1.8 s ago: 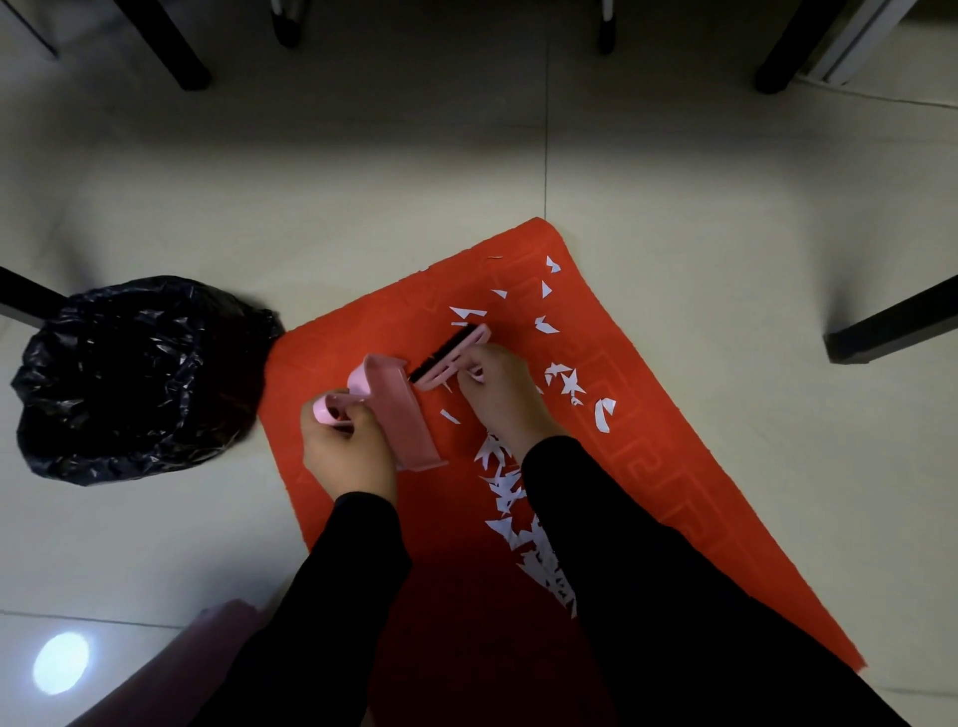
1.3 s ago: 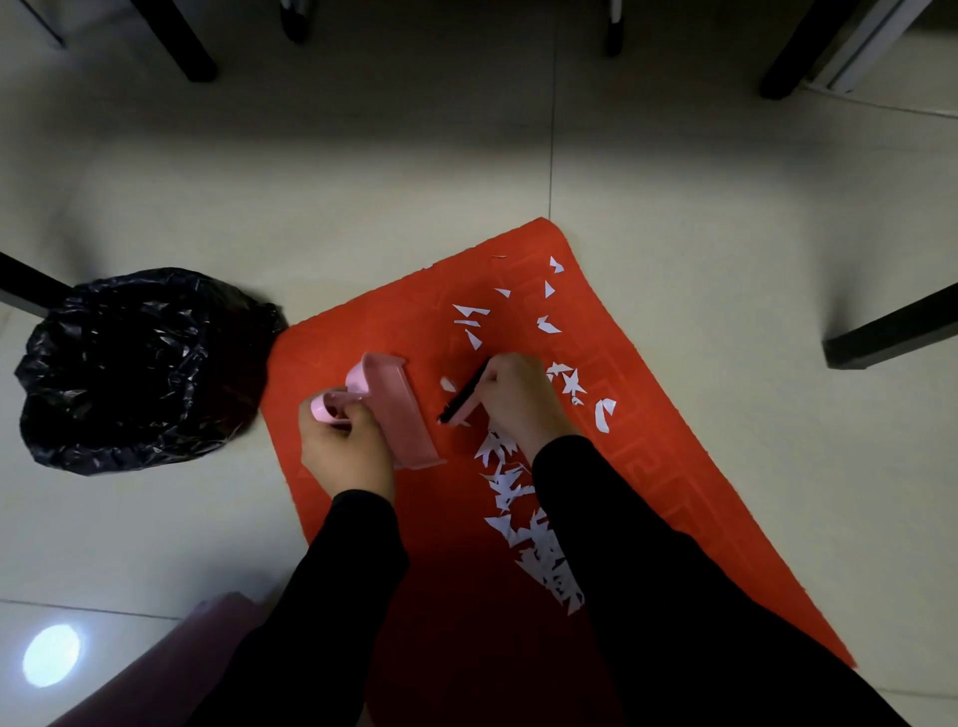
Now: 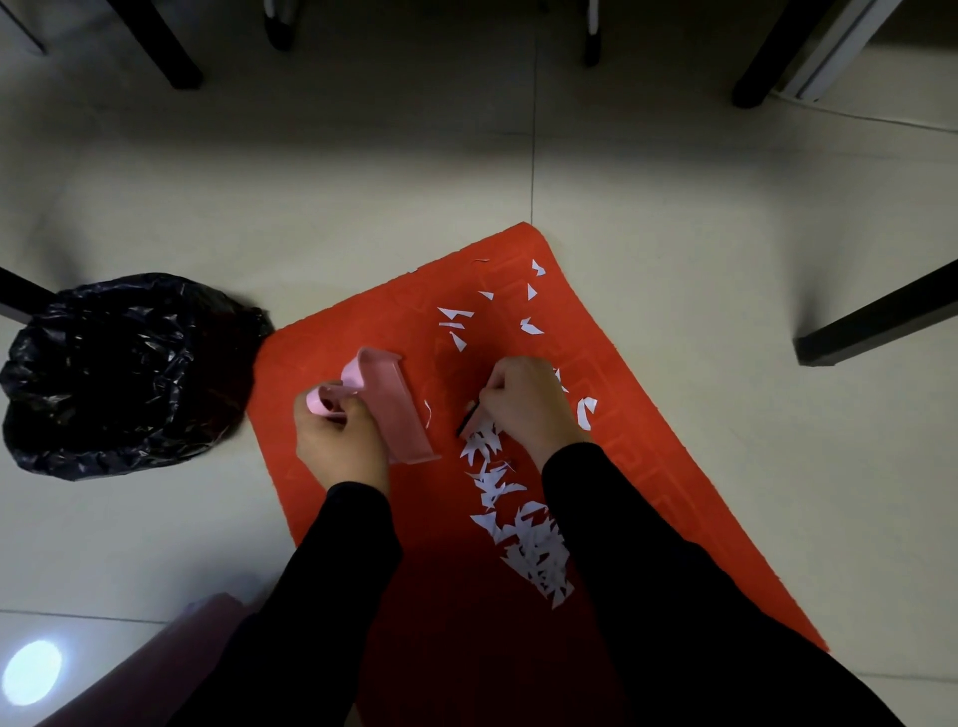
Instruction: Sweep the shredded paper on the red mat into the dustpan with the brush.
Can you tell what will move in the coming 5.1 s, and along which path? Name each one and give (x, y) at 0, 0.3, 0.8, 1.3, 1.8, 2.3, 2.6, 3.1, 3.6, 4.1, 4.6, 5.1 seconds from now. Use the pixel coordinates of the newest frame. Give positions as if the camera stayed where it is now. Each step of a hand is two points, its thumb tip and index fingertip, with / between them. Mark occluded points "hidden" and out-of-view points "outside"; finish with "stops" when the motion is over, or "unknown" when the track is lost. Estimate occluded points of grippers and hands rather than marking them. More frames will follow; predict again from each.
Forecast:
pink dustpan: (385, 405) (386, 395) (367, 358) (371, 351) (379, 348) (375, 344) (365, 338) (374, 322) (380, 318) (382, 318) (379, 308) (374, 307)
small pink hand brush: (473, 415) (473, 371) (431, 298) (453, 316) (463, 317) (449, 292) (439, 296) (452, 306) (473, 319) (481, 332) (470, 305) (463, 296)
left hand: (336, 393)/(334, 384) (333, 382)/(335, 375) (313, 343)/(317, 337) (317, 331)/(324, 330) (332, 337)/(329, 327) (324, 331)/(326, 324) (313, 323)/(320, 322) (323, 309)/(327, 305) (335, 306)/(336, 299) (336, 304)/(335, 296) (328, 295)/(336, 288) (329, 294)/(330, 287)
right hand: (493, 387)/(490, 395) (486, 369)/(477, 376) (444, 311)/(438, 309) (473, 311)/(455, 321) (486, 319)/(462, 326) (474, 298)/(450, 311) (458, 302)/(452, 310) (467, 308)/(457, 325) (488, 316)/(477, 330) (496, 333)/(480, 347) (489, 306)/(462, 317) (485, 300)/(472, 317)

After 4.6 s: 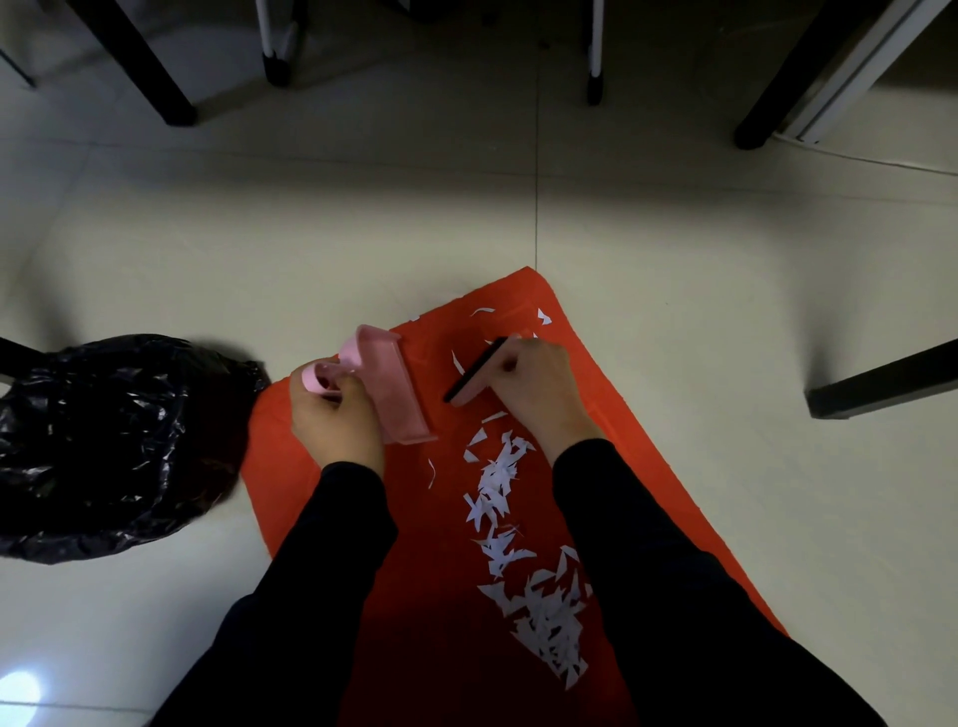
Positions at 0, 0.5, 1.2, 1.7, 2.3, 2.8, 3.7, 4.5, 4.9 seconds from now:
pink dustpan: (385, 384) (380, 380) (399, 380) (379, 374) (336, 359) (353, 359) (364, 352) (375, 337) (379, 332)
small pink hand brush: (479, 373) (471, 360) (500, 391) (465, 349) (391, 334) (406, 334) (427, 300) (433, 285) (449, 307)
left hand: (331, 371)/(340, 366) (332, 367)/(333, 361) (350, 368)/(352, 360) (331, 362)/(331, 353) (289, 344)/(290, 337) (309, 348)/(307, 339) (316, 341)/(315, 332) (330, 323)/(332, 316) (333, 316)/(336, 311)
right hand: (499, 374)/(471, 387) (494, 364)/(481, 382) (527, 377)/(515, 394) (489, 346)/(474, 355) (413, 334)/(408, 335) (424, 337)/(415, 339) (444, 315)/(434, 311) (443, 293)/(439, 291) (458, 304)/(459, 304)

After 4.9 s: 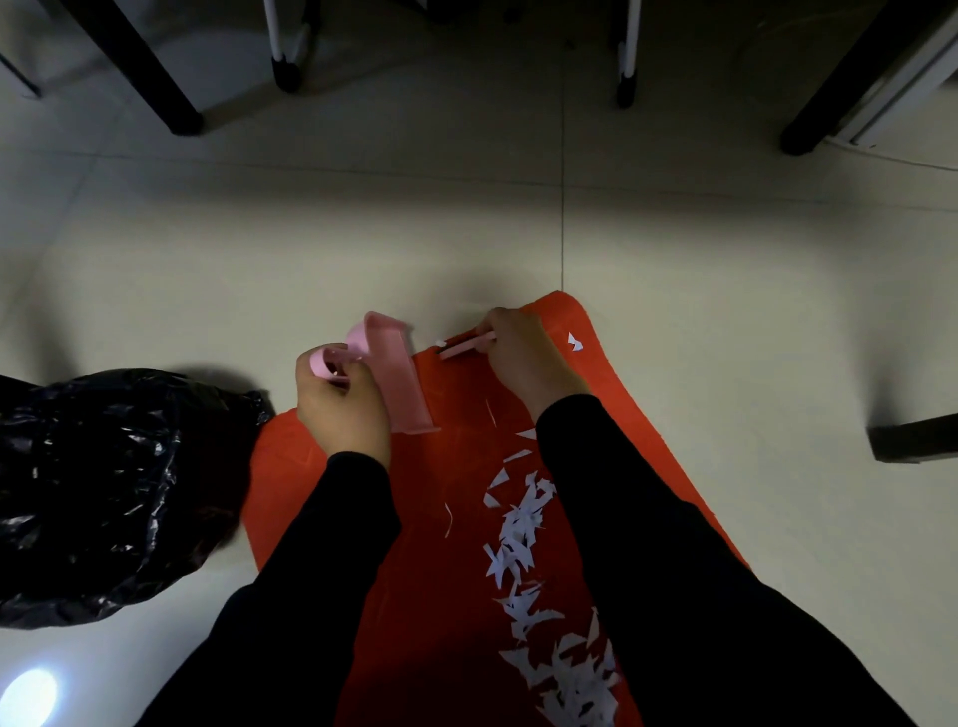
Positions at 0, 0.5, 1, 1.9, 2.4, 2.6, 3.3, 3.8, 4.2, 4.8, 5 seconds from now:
small pink hand brush: (469, 340) (451, 324) (462, 331) (464, 326) (462, 320) (452, 326) (464, 337) (446, 327) (473, 327) (473, 339) (468, 313)
left hand: (339, 356)/(343, 351) (342, 365)/(344, 359) (347, 369)/(349, 360) (340, 374)/(344, 365) (341, 375)/(343, 368) (340, 371)/(343, 364) (352, 370)/(352, 358) (336, 368)/(338, 359) stops
right hand: (480, 338)/(480, 336) (463, 337)/(462, 331) (489, 318)/(479, 314) (479, 310)/(481, 305) (483, 295)/(481, 297) (464, 317)/(465, 317) (477, 330)/(476, 330) (466, 325)/(462, 324) (494, 302)/(493, 300) (498, 325)/(495, 324) (497, 299)/(496, 298)

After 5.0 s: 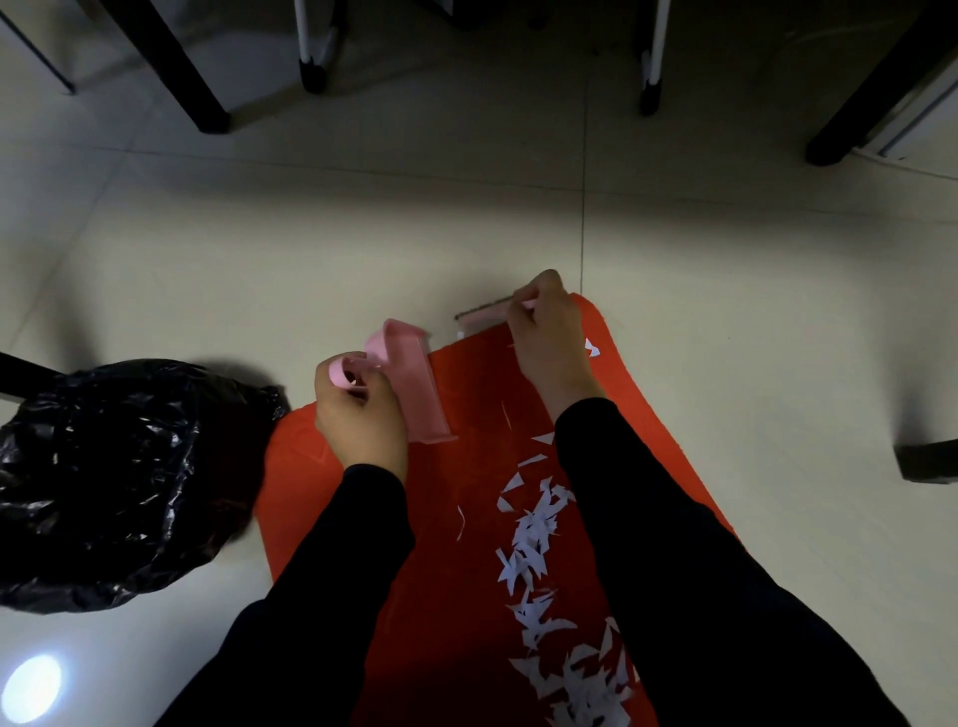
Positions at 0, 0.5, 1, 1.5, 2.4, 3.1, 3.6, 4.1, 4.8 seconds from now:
pink dustpan: (409, 381) (403, 386) (427, 398) (451, 409) (472, 417) (489, 410) (485, 408) (482, 412) (467, 439)
small pink hand brush: (489, 313) (496, 343) (529, 350) (552, 361) (573, 385) (594, 372) (601, 374) (598, 378) (579, 417)
left hand: (358, 366)/(362, 358) (356, 373)/(356, 364) (378, 383)/(383, 376) (405, 398)/(409, 384) (425, 401)/(434, 392) (441, 390)/(448, 384) (441, 391)/(449, 381) (434, 392)/(445, 386) (419, 423)/(426, 414)
right hand: (519, 301)/(519, 299) (526, 317)/(520, 319) (566, 336)/(562, 336) (590, 366)/(582, 368) (604, 387)/(590, 399) (643, 367)/(632, 372) (649, 366)/(639, 369) (648, 367)/(636, 371) (618, 408)/(607, 411)

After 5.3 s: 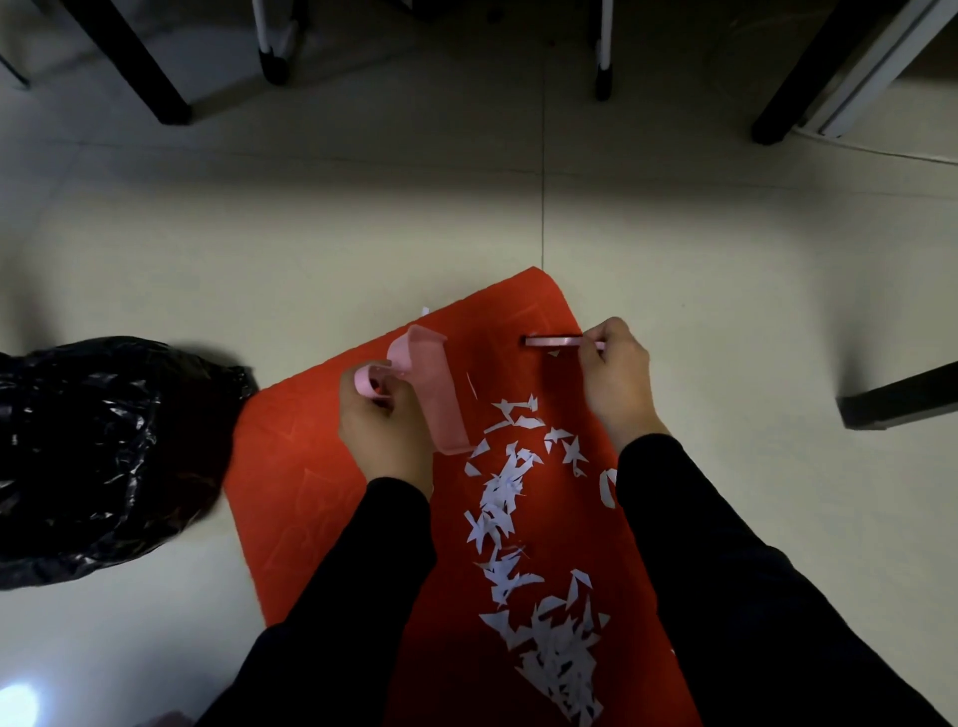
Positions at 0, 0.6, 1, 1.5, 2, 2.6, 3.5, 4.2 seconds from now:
pink dustpan: (428, 390) (425, 385) (426, 384) (430, 388) (425, 374) (435, 380) (438, 369) (440, 386)
small pink hand brush: (558, 342) (551, 325) (525, 370) (542, 361) (537, 344) (552, 306) (539, 352) (539, 379)
left hand: (379, 371)/(388, 367) (380, 368)/(388, 362) (377, 366)/(385, 360) (383, 373)/(390, 364) (378, 359)/(385, 349) (391, 366)/(397, 354) (390, 350)/(399, 344) (392, 366)/(402, 361)
right hand: (590, 337)/(583, 342) (589, 320)/(583, 326) (565, 359)/(556, 367) (592, 349)/(584, 359) (574, 342)/(565, 349) (579, 314)/(573, 319) (587, 334)/(575, 340) (593, 353)/(584, 359)

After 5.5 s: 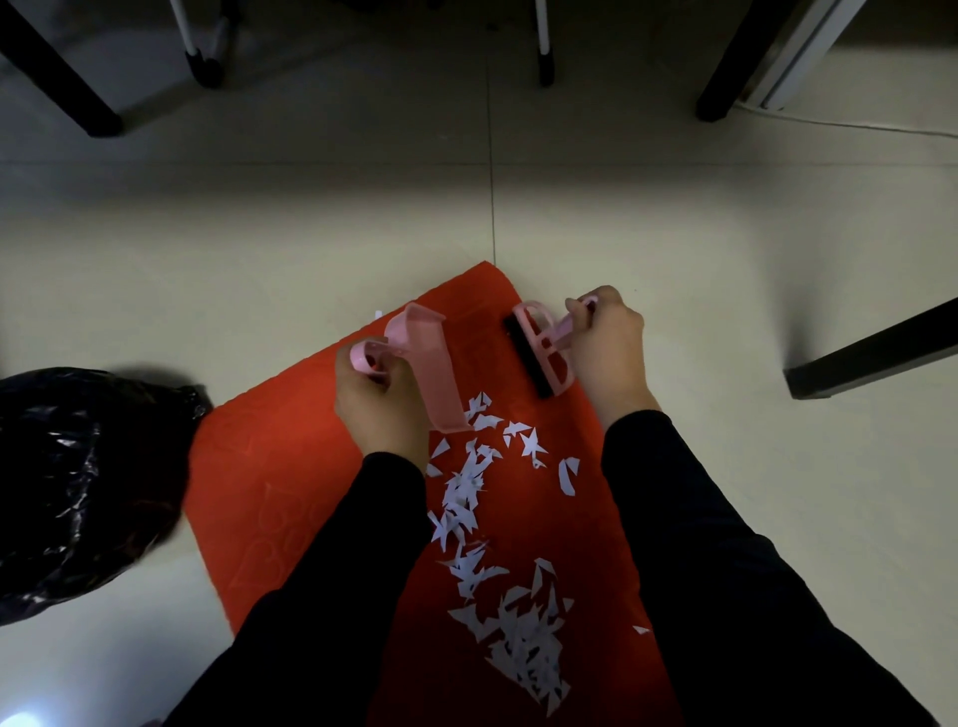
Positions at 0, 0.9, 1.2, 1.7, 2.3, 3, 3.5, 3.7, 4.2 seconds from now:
small pink hand brush: (540, 348) (519, 337) (538, 325) (536, 317) (525, 341) (527, 328) (522, 363) (549, 358) (530, 363)
right hand: (571, 293)/(577, 303) (546, 326)/(536, 334) (568, 301)/(560, 307) (568, 303)/(559, 306) (552, 331)/(546, 336) (558, 320)/(550, 323) (546, 332)/(537, 339) (587, 308)/(576, 330) (547, 309)/(543, 328)

